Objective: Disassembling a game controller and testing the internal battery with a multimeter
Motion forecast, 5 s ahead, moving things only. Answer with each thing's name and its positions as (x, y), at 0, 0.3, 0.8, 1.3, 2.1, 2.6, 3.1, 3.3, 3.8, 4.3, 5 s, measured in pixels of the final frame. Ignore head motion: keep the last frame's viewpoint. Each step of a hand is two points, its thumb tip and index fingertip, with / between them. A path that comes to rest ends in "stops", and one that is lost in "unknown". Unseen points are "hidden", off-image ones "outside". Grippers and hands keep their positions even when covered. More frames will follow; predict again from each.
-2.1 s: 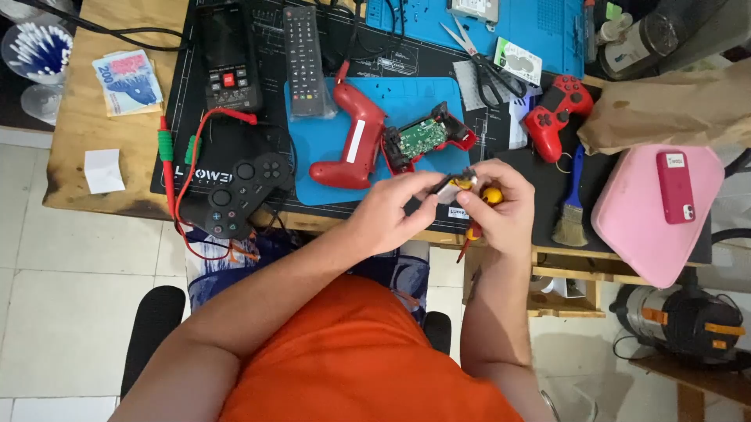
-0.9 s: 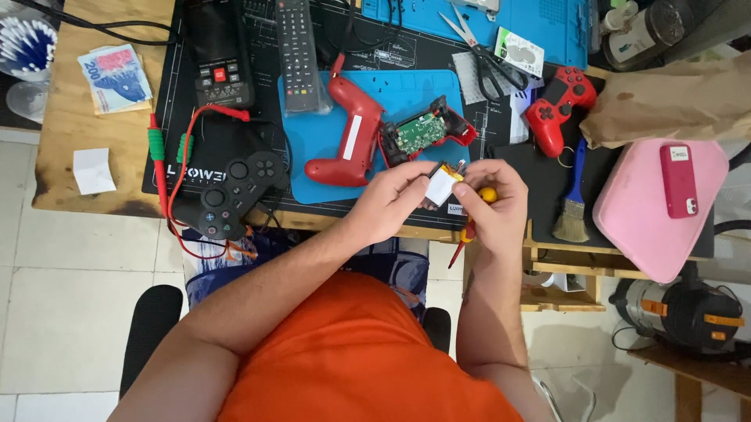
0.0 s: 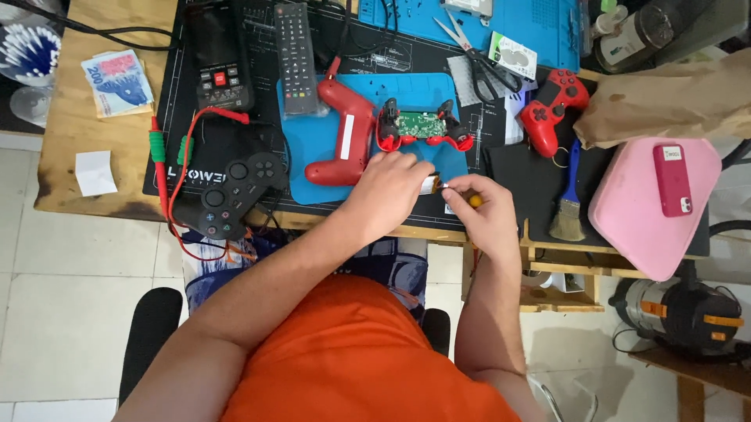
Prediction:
small silver lithium battery: (431, 184) (431, 188) (428, 196) (422, 194) (418, 197) (419, 203) (418, 203) (418, 202) (419, 202) (420, 203) (415, 199)
red and yellow screwdriver: (475, 202) (466, 202) (488, 198) (477, 171) (440, 170) stops
left hand: (426, 179)/(432, 173) (433, 196)/(433, 187) (428, 184)/(433, 180) (428, 184)/(427, 179) (426, 190)/(426, 180) (428, 194)/(426, 191) (426, 193)/(425, 190) (425, 191)/(426, 188) (427, 193)/(425, 188) (425, 190)/(418, 194) (427, 195)/(425, 194)
right hand: (446, 192)/(447, 187) (438, 192)/(437, 187) (461, 185)/(461, 176) (501, 172)/(508, 170) (428, 192)/(430, 188) (428, 193)/(430, 190) (427, 192)/(431, 193) stops

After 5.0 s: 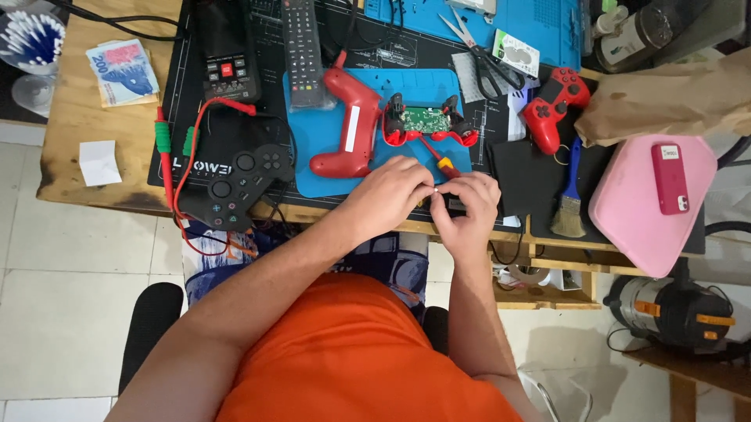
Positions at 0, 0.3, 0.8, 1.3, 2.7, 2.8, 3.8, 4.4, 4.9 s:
black digital multimeter: (227, 49) (227, 49) (234, 67) (243, 65) (300, 84) (298, 81) (276, 65) stops
left hand: (431, 190)/(428, 189) (430, 205)/(432, 188) (274, 20)/outside (269, 24)/outside (343, 52)/outside (340, 47)/outside (254, 84)/(268, 93) (257, 94)/(264, 92) (244, 164)/(244, 158)
right hand: (434, 191)/(437, 191) (439, 195)/(437, 189) (453, 189)/(448, 188) (451, 188)/(448, 188) (449, 189)/(447, 189) (448, 189)/(447, 189) (447, 187)/(445, 186) (447, 187)/(446, 187) (381, 261)/(381, 255)

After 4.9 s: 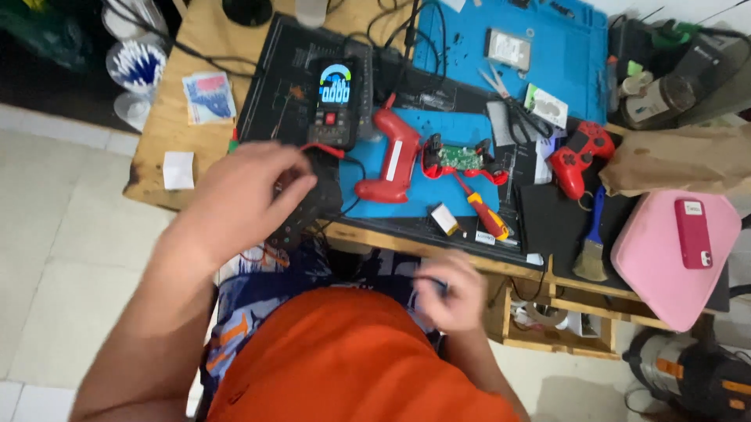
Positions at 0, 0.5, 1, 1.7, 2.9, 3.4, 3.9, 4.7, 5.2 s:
red test probe with green grip: (233, 143) (233, 143) (232, 166) (217, 191) (504, 306) (445, 238) (438, 222) (444, 214) (442, 216)
black test probe with green grip: hidden (265, 162) (265, 162) (272, 196) (479, 327) (484, 257) (465, 245) (457, 252) (460, 253)
left hand: (310, 182)/(307, 177) (248, 264)/(232, 275) (258, 232)/(253, 238) (219, 278)/(229, 283) (452, 291)/(458, 289) (434, 257)/(442, 247) (439, 237)/(436, 232) (444, 239)/(446, 221) (442, 238)/(447, 220)
right hand: (413, 282)/(413, 276) (322, 255)/(328, 262) (346, 293)/(340, 266) (393, 294)/(401, 282) (461, 303)/(452, 284) (474, 247)/(478, 236) (447, 235)/(454, 230) stops

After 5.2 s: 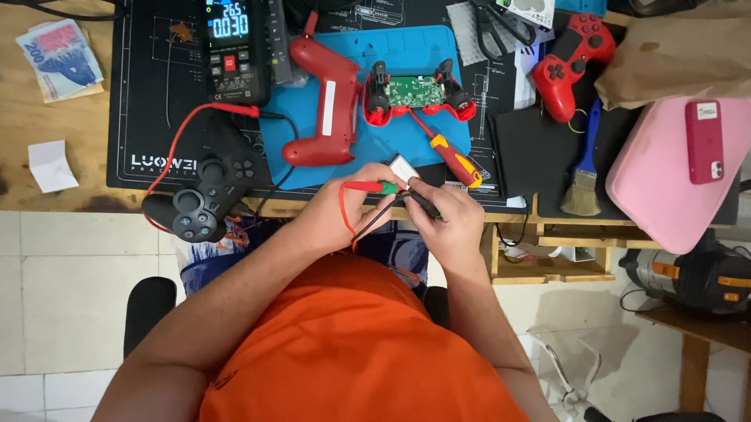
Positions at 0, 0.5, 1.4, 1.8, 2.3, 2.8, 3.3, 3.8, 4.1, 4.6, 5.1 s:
red test probe with green grip: (373, 186) (372, 190) (381, 197) (382, 198) (381, 196) (383, 197) (383, 198) (384, 198) (386, 199) (388, 202) (388, 208)
black test probe with green grip: (427, 206) (428, 206) (481, 236) (468, 248) (429, 249) (429, 247) (429, 248) (429, 247) (428, 247) (427, 247) (439, 245)
left hand: (396, 199)/(398, 178) (395, 200)/(397, 182) (393, 202)/(402, 188) (391, 203)/(402, 188) (394, 200)/(403, 187) (394, 204)/(402, 188) (394, 204)/(403, 188) stops
right hand: (410, 194)/(408, 183) (410, 194)/(408, 182) (478, 213)/(451, 195) (467, 256)/(438, 232) (410, 222)/(418, 236) (410, 219)/(417, 232) (410, 218)/(415, 231) (410, 218)/(416, 231) (409, 217)/(414, 231) (410, 216)/(415, 231) (419, 213)/(429, 227)

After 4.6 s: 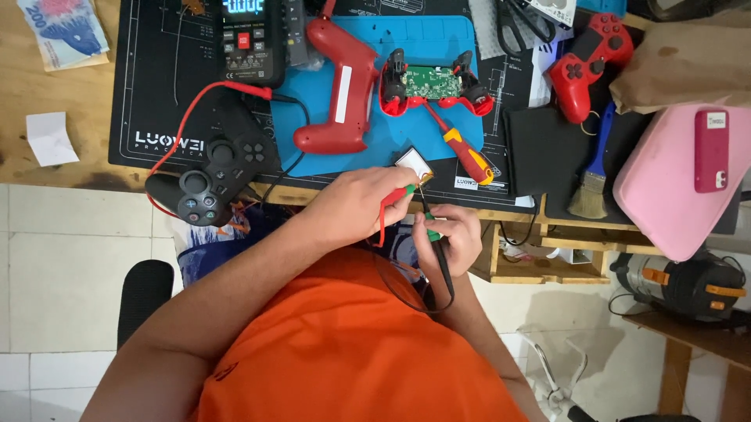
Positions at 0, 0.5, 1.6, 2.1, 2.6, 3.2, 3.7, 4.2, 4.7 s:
red test probe with green grip: (399, 195) (398, 201) (398, 199) (397, 197) (397, 197) (371, 198) (352, 229) (350, 210) (301, 186)
black test probe with green grip: (435, 243) (447, 241) (456, 238) (457, 238) (457, 237) (458, 250) (448, 244) (357, 212) (323, 193)
left hand: (408, 198)/(418, 179) (409, 202)/(420, 182) (409, 200)/(423, 180) (410, 199)/(423, 179) (409, 198)/(421, 180) (401, 192)/(403, 174) (369, 208)/(385, 202) (346, 207)/(361, 183) (332, 205)/(320, 179)
right hand: (420, 210)/(424, 225) (429, 208)/(438, 222) (432, 200)/(446, 216) (433, 200)/(447, 217) (433, 200)/(448, 219) (435, 217)/(453, 232) (429, 226)/(447, 228) (374, 239)/(354, 221) (403, 188)/(429, 154)

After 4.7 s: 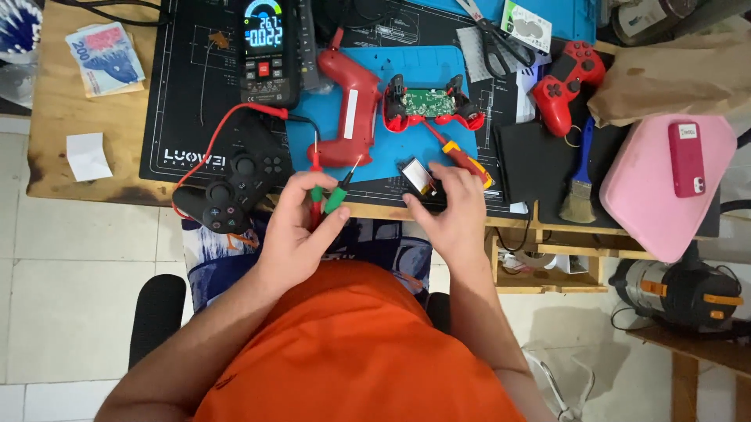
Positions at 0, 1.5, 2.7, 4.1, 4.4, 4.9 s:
small silver lithium battery: (417, 177) (447, 39) stops
opened red controller with green circuit board: (429, 104) (429, 104) (432, 159) (400, 183) (401, 181) (403, 175)
red test probe with green grip: (316, 193) (409, 165) (356, 151) (349, 139) stops
black test probe with green grip: (336, 199) (407, 181) (350, 160) (339, 152) stops
left hand: (344, 211)/(333, 186) (398, 191)/(409, 154) (376, 153)/(374, 152) (356, 147)/(362, 156) (358, 148)/(363, 158) (365, 144)/(379, 146)
right hand: (406, 197)/(429, 165) (446, 58)/(446, 33) (456, 174)/(486, 148) (416, 203)/(451, 168) (417, 198)/(452, 165) (420, 194)/(453, 162)

